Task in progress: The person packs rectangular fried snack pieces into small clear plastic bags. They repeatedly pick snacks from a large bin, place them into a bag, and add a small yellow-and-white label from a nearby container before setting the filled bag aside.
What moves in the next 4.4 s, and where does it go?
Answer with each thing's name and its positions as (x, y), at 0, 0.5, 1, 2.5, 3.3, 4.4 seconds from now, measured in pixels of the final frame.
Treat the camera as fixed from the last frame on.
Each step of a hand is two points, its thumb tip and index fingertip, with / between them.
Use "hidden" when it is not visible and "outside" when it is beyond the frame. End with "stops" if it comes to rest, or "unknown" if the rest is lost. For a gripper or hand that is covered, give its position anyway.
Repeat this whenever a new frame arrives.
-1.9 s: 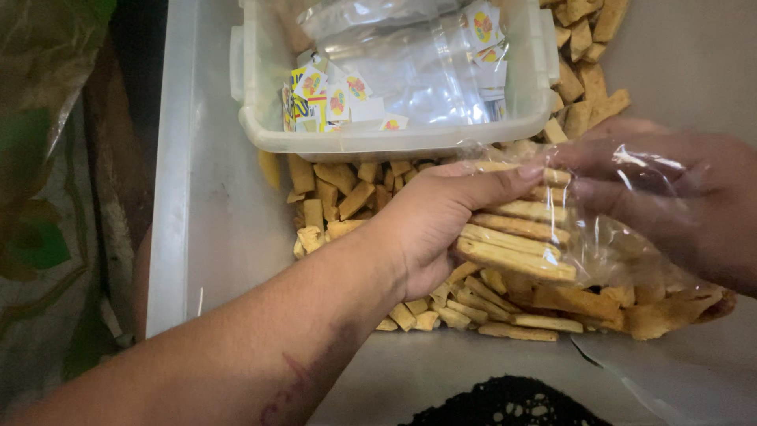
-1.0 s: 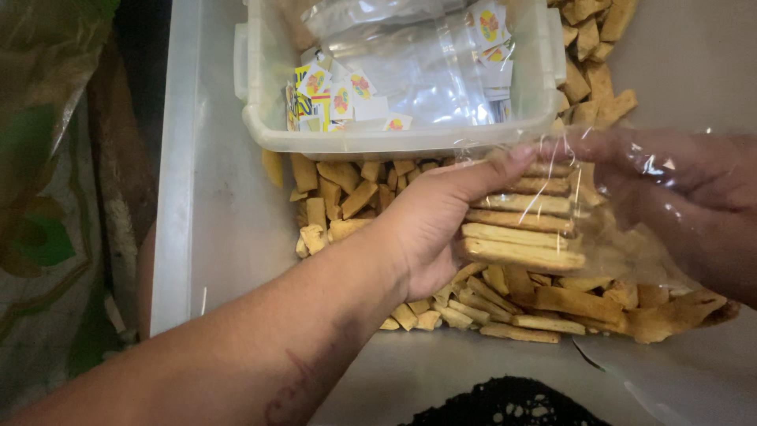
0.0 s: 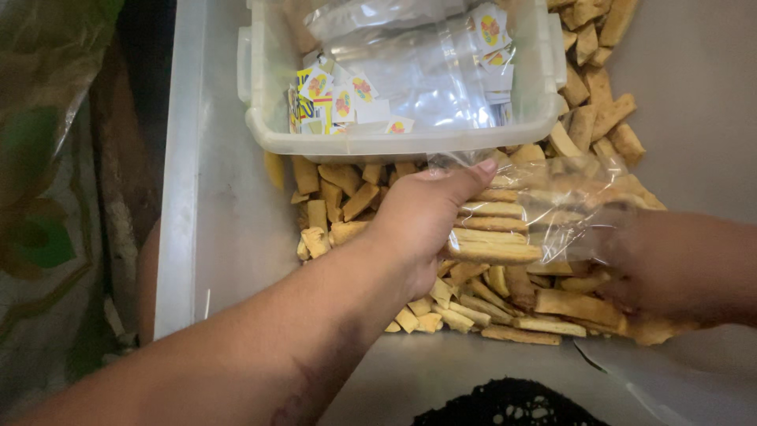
clear plastic bag of snack sticks: (530, 215) (531, 214) (530, 214) (510, 207) (547, 203) (513, 210)
long golden-brown snack stick: hidden hidden hidden (641, 153) (595, 144) (677, 195)
left hand: (489, 163)/(495, 179) (489, 161)/(499, 175) (492, 166)/(496, 179) (468, 157)/(482, 166) (495, 145)/(512, 160) (468, 157)/(481, 170)
right hand: (605, 324)/(584, 302) (607, 313)/(566, 290) (584, 327)/(527, 275) (666, 142)/(668, 133) (645, 132)/(618, 136) (716, 175)/(709, 171)

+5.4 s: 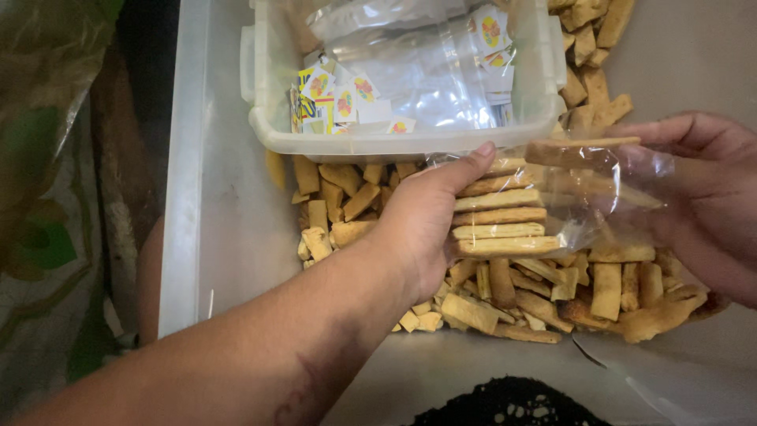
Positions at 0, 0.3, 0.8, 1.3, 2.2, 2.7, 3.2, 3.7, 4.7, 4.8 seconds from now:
clear plastic bag of snack sticks: (544, 201) (548, 194) (554, 205) (548, 212) (531, 260) (525, 280) (519, 263) (520, 248) (517, 213) (517, 214)
long golden-brown snack stick: (582, 153) (578, 141) (545, 152) (509, 160) (497, 200) (497, 219) (491, 206) (477, 192) (468, 169) (468, 168)
pale yellow snack stick: hidden hidden hidden hidden hidden hidden hidden hidden (611, 175) (650, 177)
left hand: (483, 148)/(505, 164) (481, 144)/(504, 162) (495, 141)/(517, 158) (502, 157)/(515, 171) (514, 200)/(519, 214) (510, 221)/(506, 222) (502, 206)/(501, 215) (493, 192)/(494, 198) (463, 160)/(480, 173) (463, 161)/(481, 178)
right hand: (634, 147)/(624, 148) (637, 141)/(625, 137) (598, 166)/(570, 152) (615, 190)/(590, 180) (566, 233)/(546, 238) (591, 178)/(576, 152) (574, 175)/(587, 153) (604, 254)/(639, 245) (623, 198)/(644, 180) (641, 187)/(666, 179)

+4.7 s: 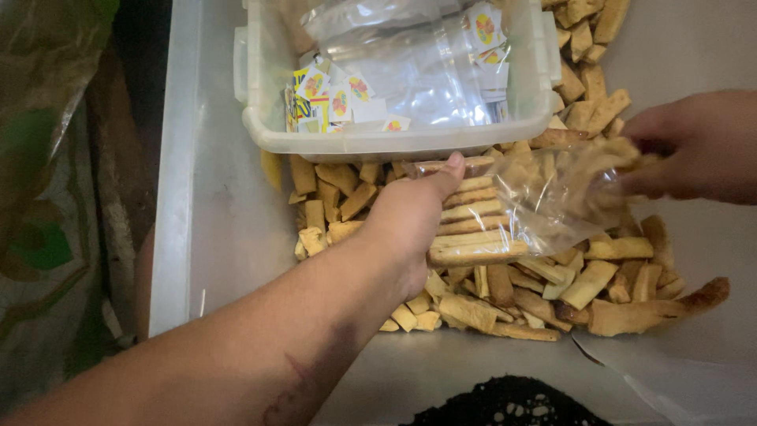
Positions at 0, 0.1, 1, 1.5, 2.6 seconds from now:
clear plastic bag of snack sticks: (511, 208) (511, 209) (540, 221) (544, 233) (546, 258)
long golden-brown snack stick: (461, 164) (461, 164) (483, 167) (493, 173) (519, 194)
pale yellow snack stick: (606, 168) (644, 170) (556, 182) (541, 192) (505, 207)
left hand: (456, 156)/(473, 169) (456, 157)/(474, 174) (479, 160)/(511, 186) (501, 170)/(520, 197) (537, 219)/(531, 198)
right hand: (618, 191)/(638, 173) (635, 180)/(661, 171) (590, 192)/(568, 186) (579, 200)/(555, 193) (574, 219)/(592, 152)

